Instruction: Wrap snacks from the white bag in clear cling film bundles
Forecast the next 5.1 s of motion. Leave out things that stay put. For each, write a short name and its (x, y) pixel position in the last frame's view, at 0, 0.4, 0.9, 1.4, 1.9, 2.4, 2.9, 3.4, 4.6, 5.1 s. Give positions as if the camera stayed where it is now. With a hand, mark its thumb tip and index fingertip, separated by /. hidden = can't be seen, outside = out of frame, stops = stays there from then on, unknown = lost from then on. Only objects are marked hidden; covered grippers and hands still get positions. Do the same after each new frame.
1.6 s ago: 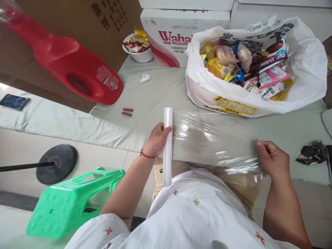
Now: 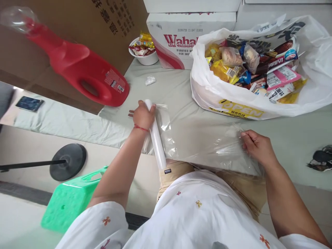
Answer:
cling film roll: (156, 137) (149, 129) stops
clear cling film sheet: (220, 147) (230, 150) (230, 150) (222, 145) (217, 142) (214, 143) (215, 146) (218, 148) (217, 141) (220, 143)
left hand: (154, 106)/(145, 104) (154, 103)/(144, 99) (227, 135)/(219, 121) (209, 121)/(205, 126) (190, 117)/(188, 122) (186, 117)/(184, 122) (188, 120)/(186, 125) (197, 127)/(201, 120) (192, 117)/(190, 116) (157, 88)/(157, 89)
right hand: (241, 134)/(241, 140) (253, 136)/(252, 140) (234, 126)/(232, 131) (246, 144)/(242, 137) (260, 119)/(260, 118) (249, 145)/(247, 149) (252, 149)/(253, 154) (252, 154)/(252, 158) (253, 120)/(252, 120) (224, 159)/(217, 156)

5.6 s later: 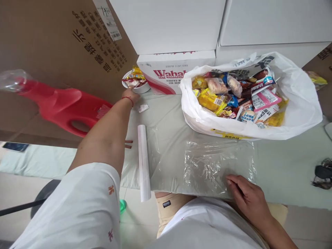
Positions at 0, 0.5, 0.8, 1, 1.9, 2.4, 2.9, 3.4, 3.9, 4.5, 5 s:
clear cling film sheet: (219, 167) (219, 167) (219, 167) (219, 167) (219, 167) (219, 167) (219, 167) (223, 169) (223, 168) (226, 169) (232, 174)
white plastic bowl: (136, 82) (132, 95) (122, 93) (167, 53) (178, 3) (142, 75) (136, 87) stops
left hand: (139, 96)/(137, 89) (130, 97)/(131, 96) (122, 104)/(121, 97) (127, 68)/(126, 58) (145, 74)/(150, 90) unknown
right hand: (231, 183)/(225, 180) (237, 186)/(231, 181) (243, 191)/(237, 187) (249, 194)/(243, 190) (258, 199)/(253, 194) (248, 195)/(242, 191) (260, 199)/(255, 194) (237, 200)/(231, 186) (249, 207)/(238, 195) (249, 197)/(239, 186) (265, 106)/(260, 105)

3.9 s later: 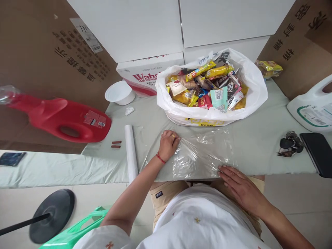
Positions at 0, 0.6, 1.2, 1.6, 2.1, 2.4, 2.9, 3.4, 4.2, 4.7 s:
clear cling film sheet: (202, 154) (201, 152) (205, 154) (205, 154) (205, 154) (205, 154) (205, 154) (205, 154) (203, 154) (210, 156)
mint green snack packet: (219, 98) (219, 98) (221, 101) (202, 153) (181, 146) stops
dark brown snack packet: (231, 86) (231, 86) (231, 86) (231, 86) (229, 86) (215, 110) (195, 146) (198, 148) (202, 151) (202, 151)
left hand: (180, 137)/(179, 140) (183, 144)/(185, 144) (190, 152)/(188, 139) (185, 149)/(188, 138) (186, 149)/(184, 137) (191, 153)/(185, 137) (182, 147)/(183, 135) (183, 148)/(184, 136) (176, 137)/(173, 138) (195, 130)/(188, 127)
right hand: (226, 183)/(216, 173) (223, 172)/(215, 165) (226, 93)/(224, 93) (207, 136)/(204, 140) (233, 82)/(238, 82) unknown

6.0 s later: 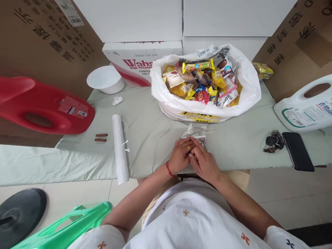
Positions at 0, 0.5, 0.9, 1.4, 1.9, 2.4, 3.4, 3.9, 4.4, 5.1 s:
clear cling film sheet: (197, 140) (194, 142) (191, 142) (191, 143) (190, 143) (184, 142) (189, 147) (183, 147) (189, 153) (185, 153)
mint green snack packet: hidden (183, 150) (185, 151) (184, 153) (183, 153) (182, 153) (183, 157) (184, 154) (188, 145) (177, 151)
dark brown snack packet: hidden (197, 145) (196, 145) (196, 146) (195, 146) (194, 147) (194, 145) (192, 147) (196, 154) (191, 158)
left hand: (193, 154)/(199, 153) (188, 127)/(183, 128) (168, 128)/(164, 130) (178, 143)/(171, 139) (181, 140)/(173, 140) (164, 135)/(164, 130) (187, 135)/(187, 136) (157, 137)/(161, 140) (194, 161)/(198, 152) (189, 160)/(194, 158)
right hand: (190, 155)/(189, 157) (189, 160)/(188, 159) (191, 162)/(191, 164) (191, 163)/(191, 164) (192, 162)/(192, 165) (192, 163)/(192, 167) (192, 164)/(193, 165) (191, 164)/(192, 168) (214, 193)/(213, 195) (191, 150)/(191, 153)

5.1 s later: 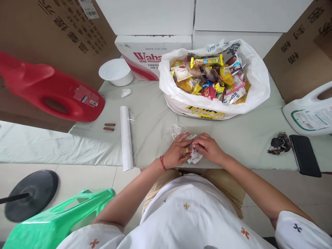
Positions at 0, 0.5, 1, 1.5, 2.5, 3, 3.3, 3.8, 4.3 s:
cling film roll: (126, 138) (126, 138) (126, 138) (126, 138) (126, 138) (126, 138) (126, 138) (135, 144) (149, 145)
clear cling film sheet: (188, 145) (185, 142) (185, 145) (181, 146) (244, 161) hidden hidden hidden hidden
mint green snack packet: (184, 144) (178, 146) (175, 144) (175, 142) (245, 162) hidden hidden hidden hidden
dark brown snack packet: (193, 152) (189, 148) (188, 148) (184, 146) hidden hidden hidden hidden hidden
left hand: (191, 154)/(196, 152) (185, 148)/(177, 140) (185, 146)/(170, 132) (188, 165)/(189, 147) (185, 154)/(185, 160) (152, 156)/(155, 159) (112, 149)/(112, 150) (142, 145)/(133, 146) (160, 152)/(149, 146)
right hand: (194, 144)/(194, 147) (191, 135)/(190, 135) (177, 133)/(176, 133) (192, 159)/(182, 149) (244, 159)/(245, 160) (286, 94)/(279, 97) (220, 157)/(219, 155) (167, 134)/(169, 137) (159, 127)/(160, 136)

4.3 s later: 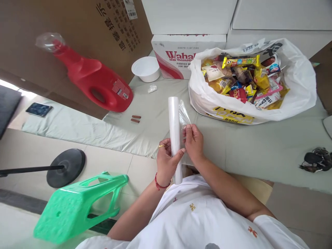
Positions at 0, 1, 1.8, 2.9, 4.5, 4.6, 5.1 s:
cling film roll: (175, 140) (195, 152) (190, 149) (187, 154) (136, 143) (139, 139) (143, 137)
clear cling film sheet: (184, 118) (215, 144) (236, 146) (227, 154) (217, 153) (219, 150) (223, 146)
left hand: (185, 148)/(173, 141) (200, 142)/(194, 138) (189, 135)/(192, 136) (195, 135)/(186, 131) (147, 113)/(140, 117) (152, 116)/(144, 116) (208, 171)/(212, 163)
right hand: (187, 124)/(184, 133) (215, 125)/(219, 134) (287, 120)/(275, 124) (264, 151)/(262, 152) (227, 142)/(230, 147) (228, 140)/(229, 142) (231, 128)/(232, 129)

